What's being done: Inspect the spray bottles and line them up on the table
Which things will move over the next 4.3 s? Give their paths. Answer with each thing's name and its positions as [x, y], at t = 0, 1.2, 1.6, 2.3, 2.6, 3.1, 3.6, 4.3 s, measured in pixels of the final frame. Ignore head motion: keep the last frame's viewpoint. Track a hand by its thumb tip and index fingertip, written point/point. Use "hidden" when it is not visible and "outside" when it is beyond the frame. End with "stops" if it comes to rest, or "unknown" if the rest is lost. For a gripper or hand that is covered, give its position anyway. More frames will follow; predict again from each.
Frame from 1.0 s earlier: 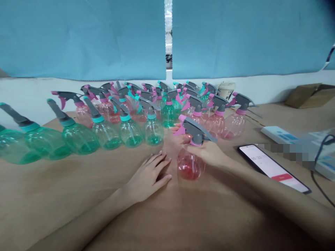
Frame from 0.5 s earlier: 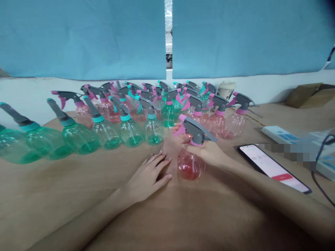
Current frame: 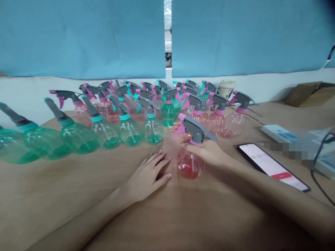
pink spray bottle with grey trigger head: [192, 153] [192, 153] [192, 153] [193, 152] [192, 152] [175, 130] [173, 126] [173, 126]
right hand: [187, 145]/[186, 145] [186, 144]/[187, 145] [182, 142]/[184, 142] [190, 169]/[205, 142] [185, 166]/[197, 143] [170, 138]/[181, 122] [169, 133]/[179, 118] [197, 121]/[202, 113]

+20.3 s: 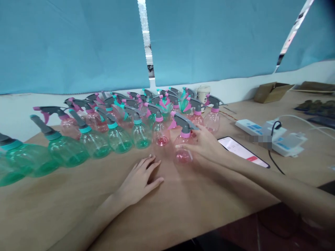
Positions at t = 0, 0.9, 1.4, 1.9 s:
pink spray bottle with grey trigger head: [184, 144] [178, 125] stops
left hand: [162, 180]/[160, 163] [171, 171]/[172, 159] [186, 157]/[190, 152] [186, 154]/[189, 150]
right hand: [178, 145]/[182, 133] [177, 124]/[180, 115] [200, 120]/[204, 114] unknown

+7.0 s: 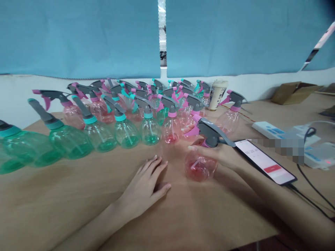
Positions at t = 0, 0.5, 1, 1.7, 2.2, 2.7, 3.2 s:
right hand: [191, 147]/[193, 141] [197, 148]/[196, 145] [200, 148]/[200, 147] [199, 148]/[200, 145] unknown

